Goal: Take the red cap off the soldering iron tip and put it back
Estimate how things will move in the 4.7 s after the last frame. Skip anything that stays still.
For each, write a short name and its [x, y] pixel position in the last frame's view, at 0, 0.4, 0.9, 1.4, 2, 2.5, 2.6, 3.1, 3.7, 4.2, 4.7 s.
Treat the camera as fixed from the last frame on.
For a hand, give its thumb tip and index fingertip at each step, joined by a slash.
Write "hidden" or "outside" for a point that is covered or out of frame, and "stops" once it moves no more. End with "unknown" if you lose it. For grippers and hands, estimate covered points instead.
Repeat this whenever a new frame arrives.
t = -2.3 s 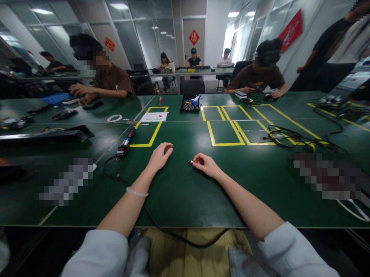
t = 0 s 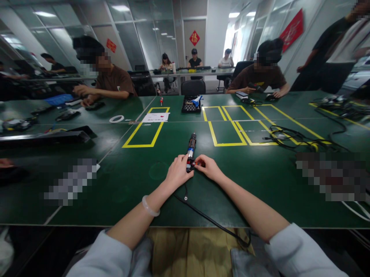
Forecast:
black corded soldering iron: [191, 152] [192, 151] [192, 149] [153, 144] [136, 139] stops
left hand: [192, 171]/[190, 156] [194, 171]/[191, 155] [190, 165]/[186, 152] [153, 155]/[148, 147] [136, 150]/[131, 148] [196, 164]/[198, 154] [198, 167]/[200, 156] [196, 168]/[195, 165] [197, 167]/[197, 166] [173, 147]/[171, 139] [136, 155]/[133, 148]

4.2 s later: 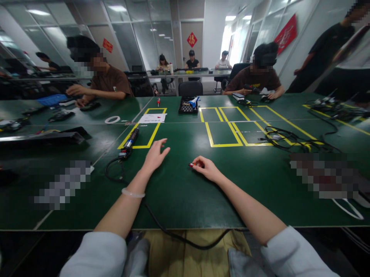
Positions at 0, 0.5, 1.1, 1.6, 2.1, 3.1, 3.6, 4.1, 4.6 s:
black corded soldering iron: [129, 143] [131, 142] [174, 150] [190, 154] [190, 152] [126, 144] [125, 140] [122, 145] [122, 145]
left hand: [169, 149]/[167, 140] [132, 157]/[129, 149] [175, 167]/[171, 156] [190, 173]/[188, 159] [193, 169]/[188, 156] [127, 154]/[121, 147] [138, 147]/[135, 147] [192, 167]/[194, 161] [192, 168]/[192, 164]

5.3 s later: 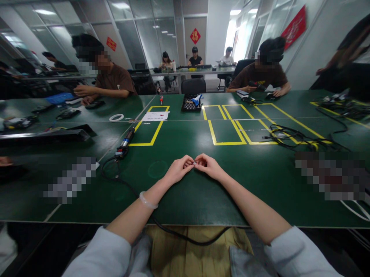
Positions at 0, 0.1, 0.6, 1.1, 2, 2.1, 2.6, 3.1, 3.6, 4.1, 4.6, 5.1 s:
black corded soldering iron: [125, 142] [125, 142] [125, 142] [130, 141] [193, 152] [194, 152] [194, 151] [175, 146] [138, 141] [134, 139] stops
left hand: [195, 166]/[195, 164] [194, 166]/[195, 164] [148, 148]/[143, 140] [133, 155]/[127, 148] [192, 170]/[191, 157] [192, 171]/[192, 157] [196, 166]/[191, 154] [175, 160]/[170, 150] [141, 150]/[134, 146] [135, 148]/[130, 147] [195, 162]/[196, 159] [195, 167]/[194, 164]

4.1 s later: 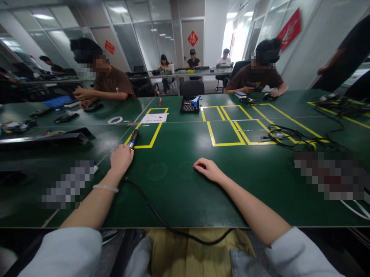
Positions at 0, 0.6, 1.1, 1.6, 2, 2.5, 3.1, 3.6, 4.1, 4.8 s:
black corded soldering iron: [132, 142] [133, 144] [133, 144] [133, 144] [133, 144] [133, 141] [150, 145] [187, 152] [193, 154] [180, 151]
left hand: [134, 151]/[128, 150] [194, 164]/[195, 161] [194, 169]/[193, 166] [195, 170]/[195, 165] [193, 166]/[193, 167] [137, 153]/[129, 144] [153, 160]/[149, 150] [189, 171]/[186, 156] [192, 172]/[189, 157] [180, 165]/[175, 153]

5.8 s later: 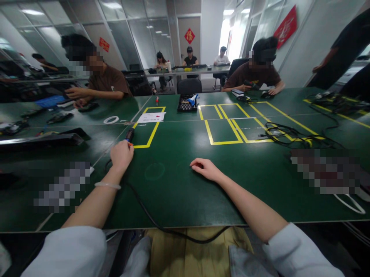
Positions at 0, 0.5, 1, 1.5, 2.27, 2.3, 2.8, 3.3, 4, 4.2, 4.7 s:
black corded soldering iron: [129, 138] [125, 142] [125, 142] [125, 142] [125, 142] [125, 142] [125, 142] [126, 141] [171, 146] [183, 150] [187, 152]
left hand: [134, 146]/[131, 146] [190, 165]/[191, 160] [191, 171]/[191, 164] [190, 170]/[190, 167] [192, 169]/[191, 165] [192, 169]/[191, 165] [182, 158]/[183, 157] [128, 154]/[122, 148] [176, 163]/[171, 152] [188, 169]/[184, 156] [192, 172]/[188, 158]
right hand: [193, 168]/[191, 167] [193, 169]/[192, 164] [192, 170]/[191, 167] [192, 170]/[192, 167] [193, 164]/[194, 166] [193, 164]/[194, 166] [190, 166]/[191, 164] [190, 162]/[191, 162] [194, 163]/[196, 162] [194, 164]/[197, 162] [194, 166]/[193, 166]

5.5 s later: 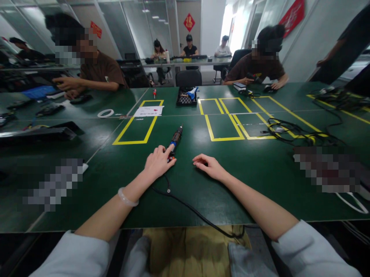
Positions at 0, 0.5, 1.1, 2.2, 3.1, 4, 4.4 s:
black corded soldering iron: [174, 143] [131, 135] [128, 137] [128, 137] [128, 137] [132, 136] [162, 141]
left hand: [175, 159]/[173, 145] [136, 145]/[129, 138] unknown

